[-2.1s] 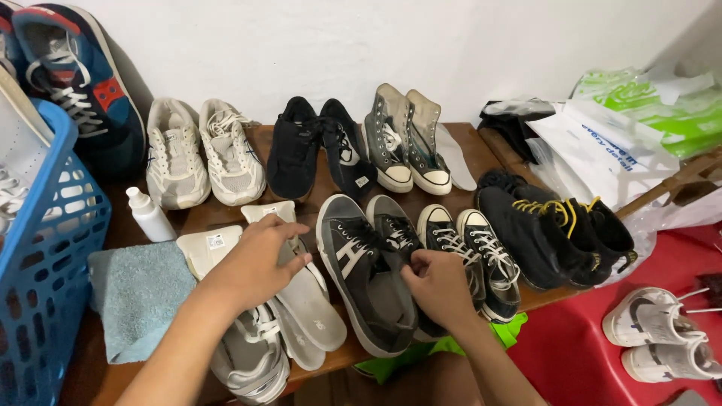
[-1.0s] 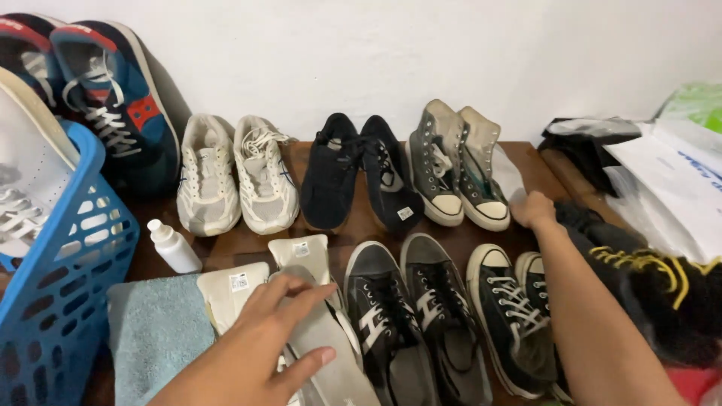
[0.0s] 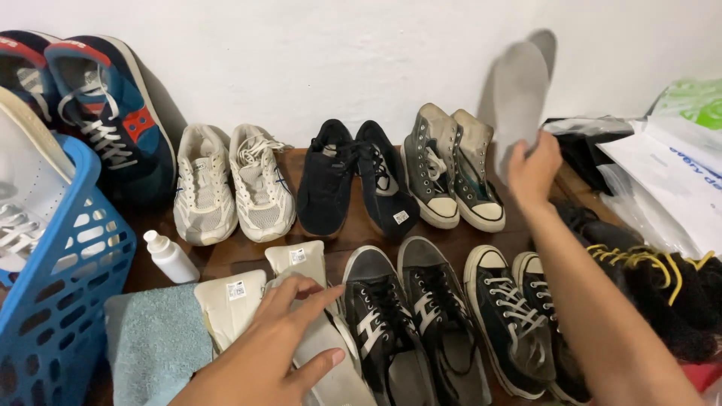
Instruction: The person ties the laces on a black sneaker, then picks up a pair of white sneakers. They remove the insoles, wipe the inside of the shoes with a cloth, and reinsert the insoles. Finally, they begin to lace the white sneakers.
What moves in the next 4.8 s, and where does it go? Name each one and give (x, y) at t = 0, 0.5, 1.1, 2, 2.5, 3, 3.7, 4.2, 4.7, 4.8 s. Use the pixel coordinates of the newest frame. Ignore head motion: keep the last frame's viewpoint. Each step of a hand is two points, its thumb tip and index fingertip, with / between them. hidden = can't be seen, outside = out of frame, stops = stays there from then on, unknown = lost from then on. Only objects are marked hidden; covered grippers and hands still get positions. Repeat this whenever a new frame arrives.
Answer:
pair of black sneakers with white H logo: (415, 329) (415, 329) (408, 336) (553, 144) (528, 173) (530, 181) stops
pair of plain grey insoles: (521, 104) (411, 158) (418, 170) stops
white and beige New Balance sneaker: (235, 318) (235, 318) (235, 318) (235, 318) (235, 318) (235, 318) (265, 388) (284, 384) (278, 396) (280, 394)
white and beige New Balance sneaker: (314, 295) (314, 295) (314, 295) (314, 295) (314, 295) (314, 295) (329, 330) (359, 336) (354, 349) (354, 349)
grey insole with logo: (327, 361) (327, 361) (327, 361) (327, 361) (327, 361) (327, 361) (330, 365) (334, 384) (406, 379) (446, 364)
grey insole with logo: outside outside outside outside outside outside outside outside (400, 361) (429, 347)
left hand: (343, 352)/(347, 287) (340, 355)/(344, 290) (345, 362)/(349, 291) (300, 371)/(314, 304) (305, 322)/(275, 317) (269, 344)/(232, 303) (234, 374)/(234, 388) (270, 387)/(280, 338) (283, 363)/(281, 326) (282, 360)/(283, 319)
right hand: (524, 144)/(527, 144) (421, 186)/(434, 195) (414, 363)/(449, 358) (581, 156)/(582, 163) (545, 172)/(544, 172) (546, 145)/(553, 146) (319, 342)/(340, 309) (301, 362)/(351, 321) (428, 310)/(390, 286) (471, 307)/(415, 265)

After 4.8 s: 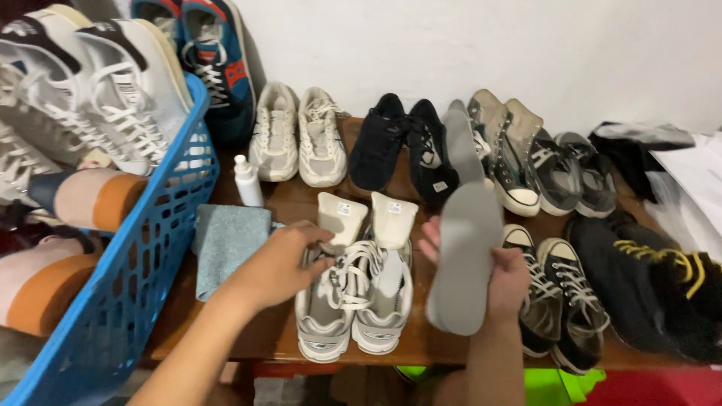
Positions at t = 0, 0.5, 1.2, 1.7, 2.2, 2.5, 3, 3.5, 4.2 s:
grey insole with logo: (467, 257) (452, 250) (454, 277) stops
grey insole with logo: (451, 276) (440, 265) (442, 276) (444, 286) stops
white shoelaces: (353, 274) (353, 274) (368, 261) (351, 242) (374, 233) (375, 215) (395, 249) (374, 254) (324, 214)
left hand: (332, 264)/(334, 237) (375, 339)/(377, 243) (355, 253)/(369, 244) (332, 223)/(338, 197) (284, 204)/(295, 190) (287, 191)/(302, 169) (370, 256)/(364, 189) (319, 217)/(335, 231) (232, 109)/(260, 116)
right hand: (493, 249)/(449, 215) (416, 261)/(455, 236) (443, 249)/(446, 235) (369, 277)/(356, 277) (449, 236)/(443, 233) (484, 220)/(475, 220) (414, 228)/(413, 245) (417, 250)/(427, 269) (484, 221)/(473, 232)

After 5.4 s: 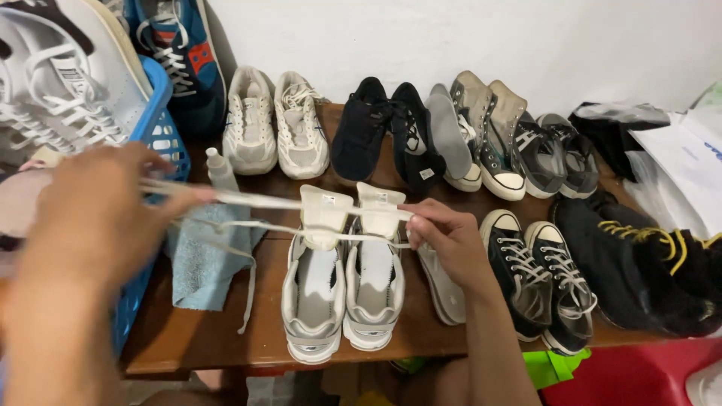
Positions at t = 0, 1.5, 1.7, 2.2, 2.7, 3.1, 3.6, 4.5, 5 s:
grey insole with logo: (444, 282) (444, 282) (444, 282) (444, 282) (444, 282) (444, 282) (460, 240) (420, 170) (356, 196)
grey insole with logo: (437, 276) (437, 276) (437, 276) (437, 276) (437, 276) (437, 276) (447, 244) (387, 157) (330, 186)
white shoelaces: (293, 217) (344, 198) (336, 194) (344, 213) (481, 204) (459, 234) (458, 226) stops
left hand: (232, 196)/(175, 153) (198, 176)/(169, 199) (150, 132)/(168, 172) (354, 86)/(374, 80) (347, 199)/(354, 194) (369, 222)/(371, 215) (347, 221)/(352, 216) (391, 217)/(376, 221) (328, 233)/(339, 207)
right hand: (411, 221)/(397, 214) (524, 198)/(520, 203) (497, 207)/(495, 211) (365, 253)/(406, 179) (524, 191)/(491, 209) (455, 225)/(469, 207) (458, 284)/(478, 259) (419, 254)/(434, 231) (349, 239)/(375, 216)

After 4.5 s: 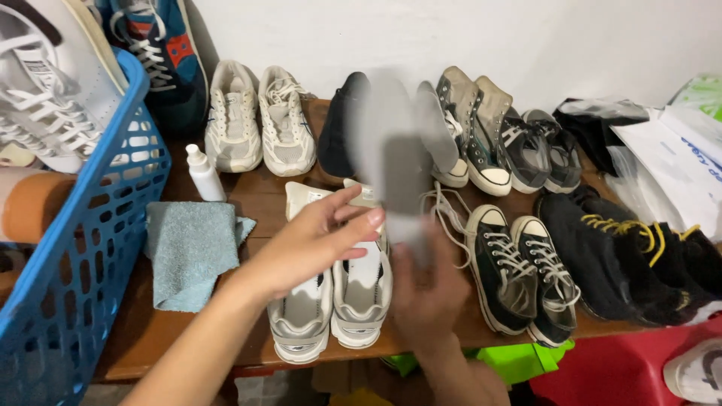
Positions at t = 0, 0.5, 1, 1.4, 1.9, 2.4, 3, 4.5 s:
white and beige New Balance sneaker: (302, 293) (302, 293) (302, 293) (302, 293) (302, 293) (301, 278) (301, 279) (297, 283)
grey insole with logo: (400, 164) (345, 191) (386, 179) (334, 188) (408, 182) (467, 227) (444, 219) (313, 289)
grey insole with logo: (372, 152) (314, 182) (305, 185) (378, 165) (281, 176) (331, 215) (394, 264) (394, 264)
left hand: (376, 212)/(361, 217) (313, 230)/(325, 203) (304, 223)/(318, 205) (317, 230)/(338, 212) (264, 187)/(280, 196) (309, 241)/(288, 201) (295, 240)/(263, 199) (294, 256)/(233, 191)
right hand: (405, 250)/(420, 226) (335, 235)/(362, 212) (378, 227)/(395, 224) (340, 233)/(353, 225) (407, 218)/(408, 213) (471, 245)/(478, 239) (458, 244)/(486, 205) (331, 299)/(332, 277)

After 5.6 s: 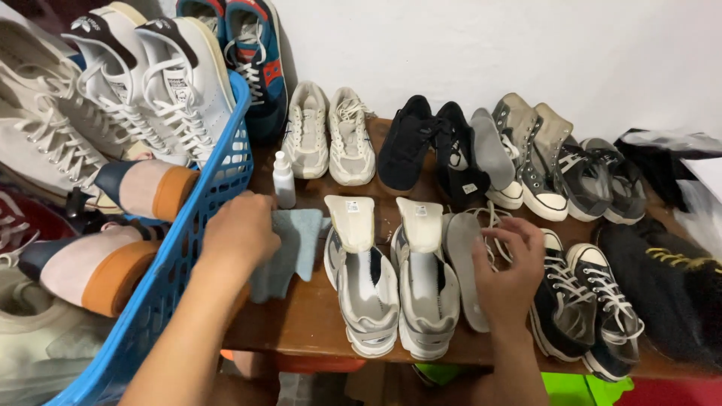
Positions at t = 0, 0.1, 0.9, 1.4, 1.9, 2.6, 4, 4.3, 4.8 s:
white and beige New Balance sneaker: (362, 280) (362, 280) (362, 280) (321, 254) (339, 257) (348, 226) (361, 195) (365, 198) (309, 162)
light blue cloth: (288, 248) (325, 240) (392, 185) (439, 213) (404, 208) (372, 281) (457, 253) (497, 231) (368, 182)
left hand: (264, 239)/(267, 214) (294, 232)/(299, 201) (335, 226)/(322, 235) (319, 239)/(336, 231) (331, 233)/(348, 228) (319, 227)/(337, 207) (297, 181)/(337, 170) (328, 196)/(302, 162) (286, 164)/(291, 153)
right hand: (474, 241)/(483, 232) (455, 241)/(464, 221) (399, 206)/(408, 173) (434, 232)/(447, 194) (402, 234)/(383, 189) (314, 316)/(342, 264) (456, 239)/(458, 228) (498, 244)/(526, 220) (359, 229)/(345, 226)

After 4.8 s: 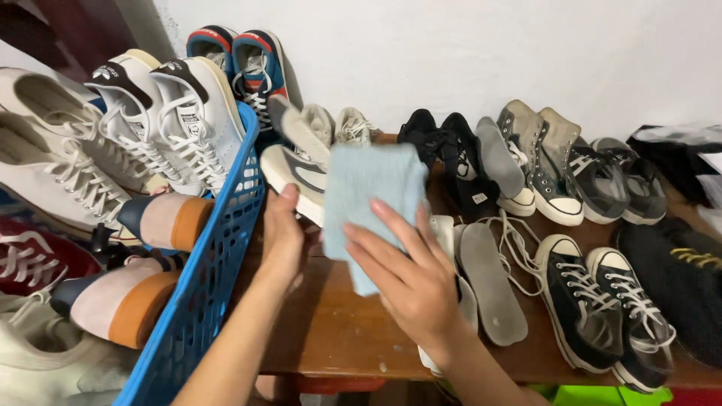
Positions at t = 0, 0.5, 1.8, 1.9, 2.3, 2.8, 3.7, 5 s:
white and beige New Balance sneaker: (316, 186) (353, 257) (364, 282) stops
white and beige New Balance sneaker: (453, 295) (453, 295) (453, 295) (453, 295) (446, 297) (403, 236) (475, 267) (455, 232)
light blue cloth: (372, 205) (429, 271) (531, 292) (542, 276) (528, 244) (449, 301) (529, 245) (518, 363)
left hand: (293, 190)/(298, 178) (319, 206)/(340, 214) (347, 244)/(338, 237) (379, 241)/(370, 225) (416, 277)/(414, 272) (369, 230)/(378, 235) (440, 218)/(417, 209) (382, 187)/(426, 197)
right hand: (366, 252)/(352, 250) (436, 268)/(441, 253) (534, 266)/(526, 258) (555, 246)/(552, 241) (525, 243)/(543, 225) (481, 393)/(433, 315) (498, 270)/(524, 243) (541, 308)/(518, 327)

